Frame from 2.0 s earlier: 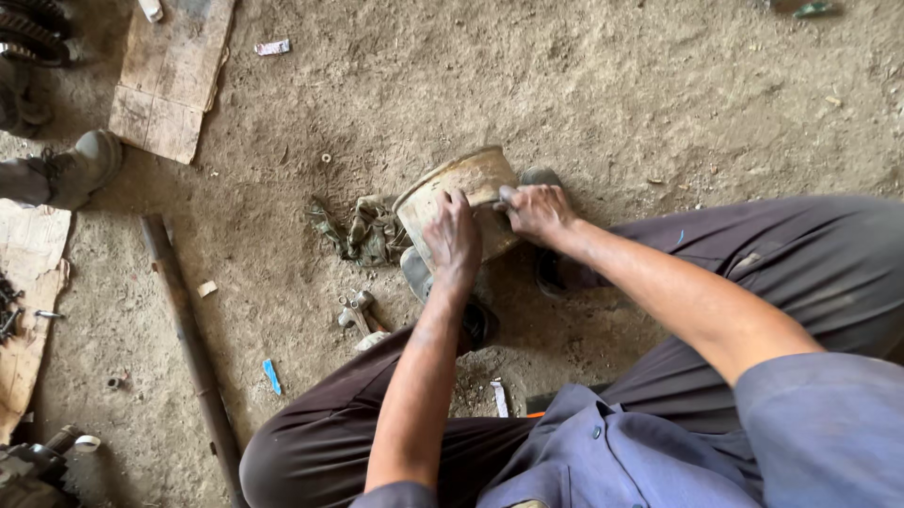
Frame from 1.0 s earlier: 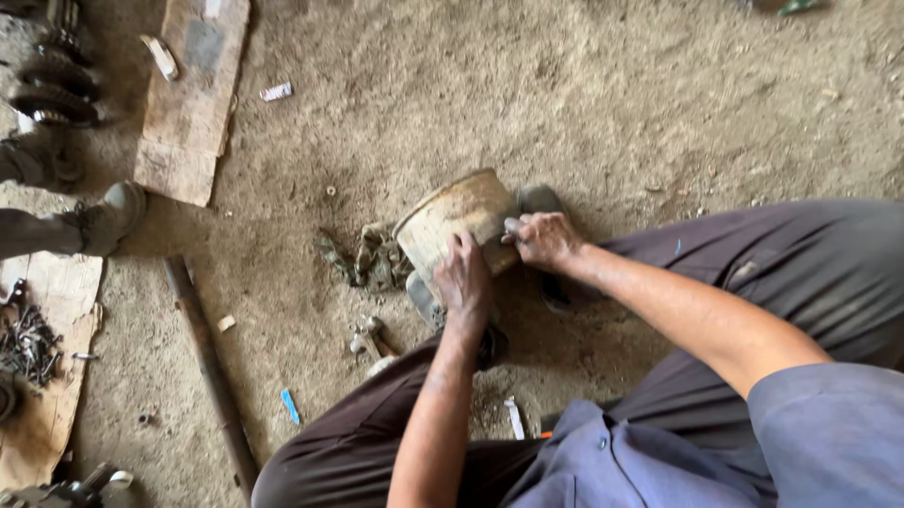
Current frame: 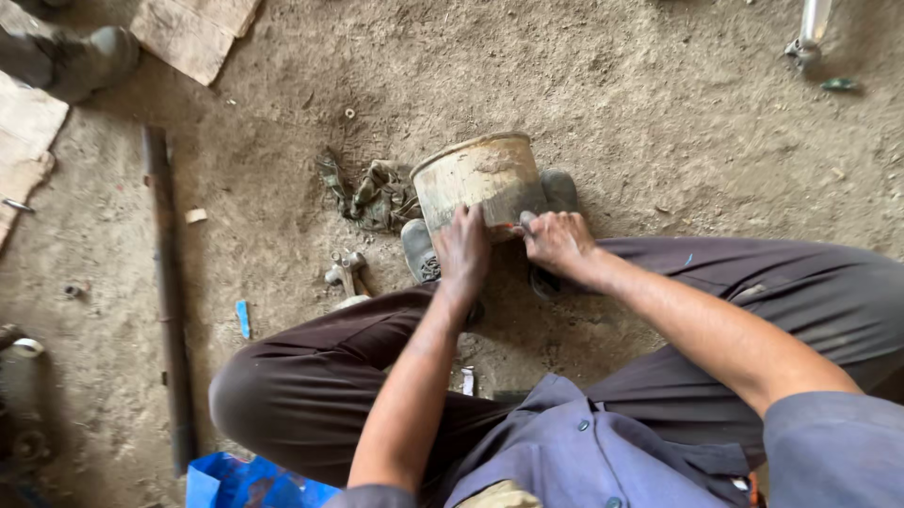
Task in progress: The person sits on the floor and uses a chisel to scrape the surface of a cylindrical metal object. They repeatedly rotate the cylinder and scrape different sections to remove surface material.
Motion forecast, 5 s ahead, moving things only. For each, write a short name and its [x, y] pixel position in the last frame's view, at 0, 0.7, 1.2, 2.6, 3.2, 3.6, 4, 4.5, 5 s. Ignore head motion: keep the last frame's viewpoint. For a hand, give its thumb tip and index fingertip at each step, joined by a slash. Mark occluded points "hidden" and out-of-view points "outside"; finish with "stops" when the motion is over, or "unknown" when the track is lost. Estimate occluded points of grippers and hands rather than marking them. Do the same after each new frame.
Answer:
dirty beige metal cylinder: [477, 189] [482, 197] [484, 211] [479, 215] [481, 211] stops
thin flat metal chisel: [507, 229] [500, 207] [505, 217] [504, 216] [507, 224] stops
left hand: [474, 222]/[474, 215] [473, 213]/[474, 207] [478, 222]/[478, 213] [471, 205]/[451, 196] [471, 201]/[453, 192] stops
right hand: [535, 225]/[531, 223] [508, 209]/[523, 204] [514, 215]/[526, 210] [509, 216]/[515, 211] [511, 220]/[520, 215] [509, 224]/[519, 222] [506, 223]/[517, 219] [503, 223]/[523, 229] [516, 224]/[527, 214]

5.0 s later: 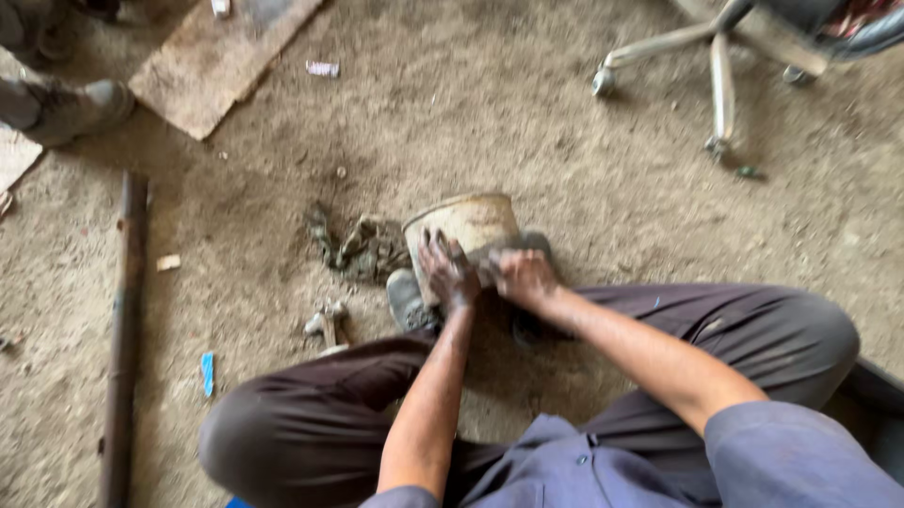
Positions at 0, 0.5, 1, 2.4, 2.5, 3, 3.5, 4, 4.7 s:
thin flat metal chisel: [484, 264] [493, 232] [487, 255] [490, 249] [492, 245] [494, 265] [493, 266] [494, 268] [509, 265]
left hand: [453, 239]/[437, 230] [448, 241]/[434, 230] [422, 244]/[413, 231] [465, 241]/[462, 218] [475, 253]/[479, 233] [466, 270]/[467, 264] [475, 260]/[460, 261] [469, 264]/[462, 262] [481, 266]/[477, 257]
right hand: [492, 262]/[502, 253] [502, 233]/[509, 244] [502, 255]/[483, 245] [507, 256]/[508, 242] [509, 247]/[502, 233] [520, 263]/[519, 263] [518, 258]/[520, 264] [517, 266]/[520, 275] [523, 268]/[529, 269]

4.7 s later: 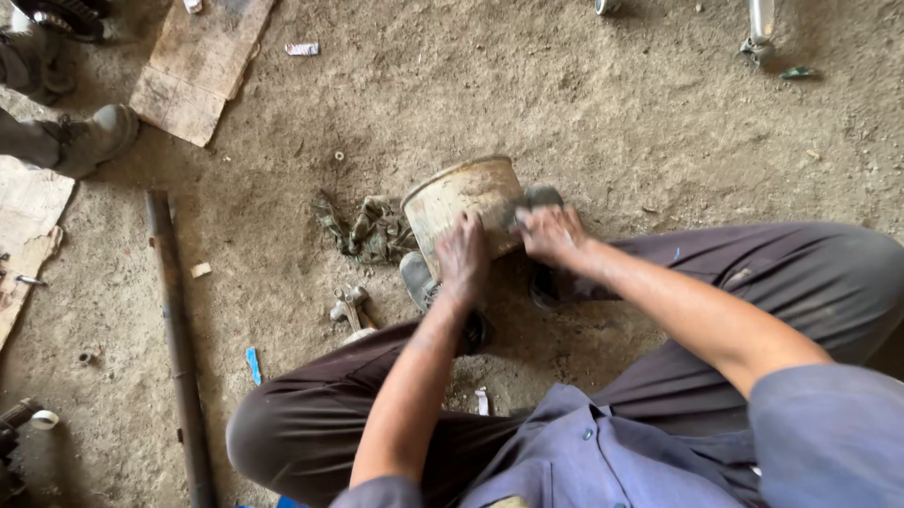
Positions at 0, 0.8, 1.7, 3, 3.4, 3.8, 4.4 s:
thin flat metal chisel: [506, 226] hidden [500, 233] [493, 237] [485, 232] [487, 231] [483, 189]
left hand: [477, 230]/[472, 221] [481, 222]/[480, 199] [472, 243]/[466, 229] [449, 217]/[427, 214] stops
right hand: [521, 226]/[528, 226] [515, 241]/[524, 240] [506, 232]/[522, 236] [499, 233]/[509, 236] [495, 228]/[506, 230] [496, 235]/[508, 233] [495, 185]/[517, 200]

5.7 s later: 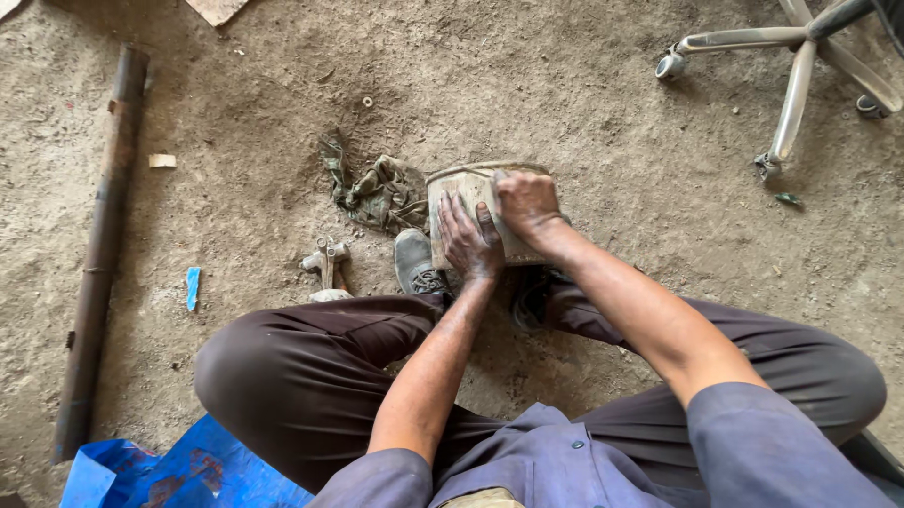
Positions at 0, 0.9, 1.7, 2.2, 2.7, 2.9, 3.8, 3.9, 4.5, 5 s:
thin flat metal chisel: [484, 174] [528, 179] [504, 181] [521, 178] [508, 183] [543, 186] [515, 181] [531, 185] [531, 188] [538, 194]
right hand: [496, 173]/[508, 192] [538, 183]/[547, 194] [521, 191]/[524, 190] [534, 191]/[535, 190] [521, 192]/[522, 190] [554, 194]/[557, 195] [537, 192]/[540, 194] [548, 193]/[549, 196] [548, 201]/[545, 201] [553, 206]/[551, 205]

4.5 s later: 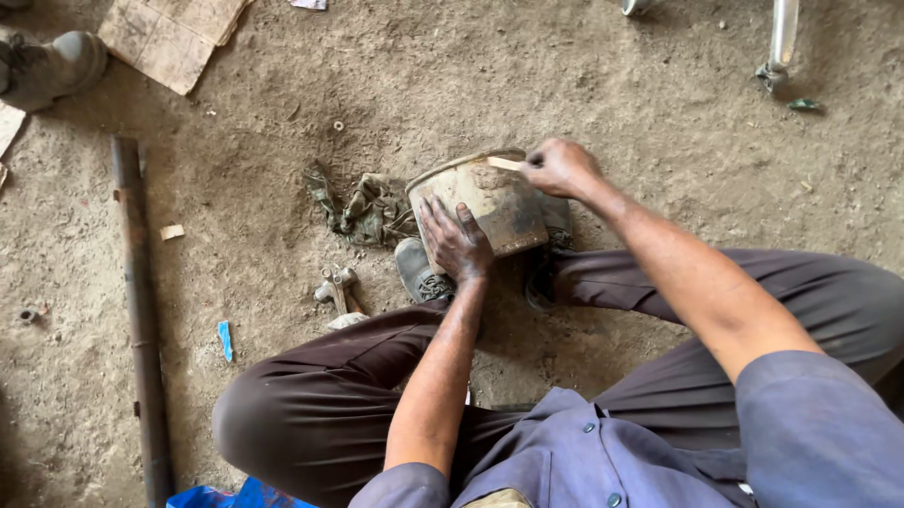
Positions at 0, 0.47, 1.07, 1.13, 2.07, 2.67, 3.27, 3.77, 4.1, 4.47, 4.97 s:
thin flat metal chisel: [507, 164] [518, 166] [509, 163] [505, 165] [485, 170] [479, 171] [493, 199] [499, 209] [499, 209] [505, 210] [506, 215]
left hand: [459, 205]/[429, 196] [460, 208]/[428, 199] [458, 205]/[425, 197] [459, 204]/[425, 197] [457, 204]/[426, 197] [462, 201]/[430, 193] [468, 195]/[428, 187] [484, 202]/[462, 175] [476, 218]/[479, 197] [471, 220]/[473, 211] [483, 219]/[481, 216]
right hand: [526, 172]/[527, 172] [535, 175]/[536, 173] [521, 169]/[526, 168] [521, 171]/[526, 169] [496, 173]/[503, 168] [495, 175]/[501, 166] [490, 198]/[500, 193] [495, 205]/[498, 198] [496, 208]/[504, 196] [504, 209]/[515, 197] [515, 215]/[527, 205]

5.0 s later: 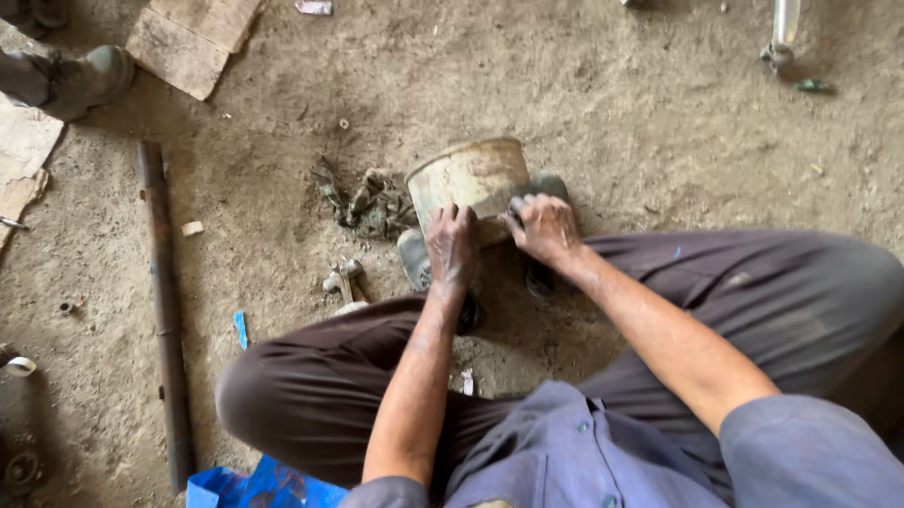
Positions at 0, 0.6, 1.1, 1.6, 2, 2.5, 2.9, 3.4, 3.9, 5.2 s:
dirty beige metal cylinder: [472, 193] [476, 210] [472, 196] [479, 205] [471, 208] [470, 206] [465, 203] [468, 194] [472, 214] [477, 202]
thin flat metal chisel: [494, 217] [476, 167] [484, 163] [479, 161] [481, 179] [482, 178] [480, 180] [484, 177] [479, 183] [504, 215]
left hand: [471, 221]/[468, 218] [462, 177]/[454, 169] [454, 169]/[455, 152] [456, 168]/[453, 163] [456, 183]/[453, 179] [454, 179]/[450, 173] [455, 189]/[452, 177] [460, 187]/[457, 179] [460, 190]/[453, 182] [480, 215]/[475, 200]
right hand: [505, 217]/[517, 207] [499, 172]/[504, 171] [496, 158]/[508, 164] [496, 159]/[504, 163] [496, 173]/[507, 179] [494, 176]/[505, 175] [494, 179]/[503, 179] [498, 174]/[507, 178] [495, 184]/[498, 183] [512, 217]/[518, 214]

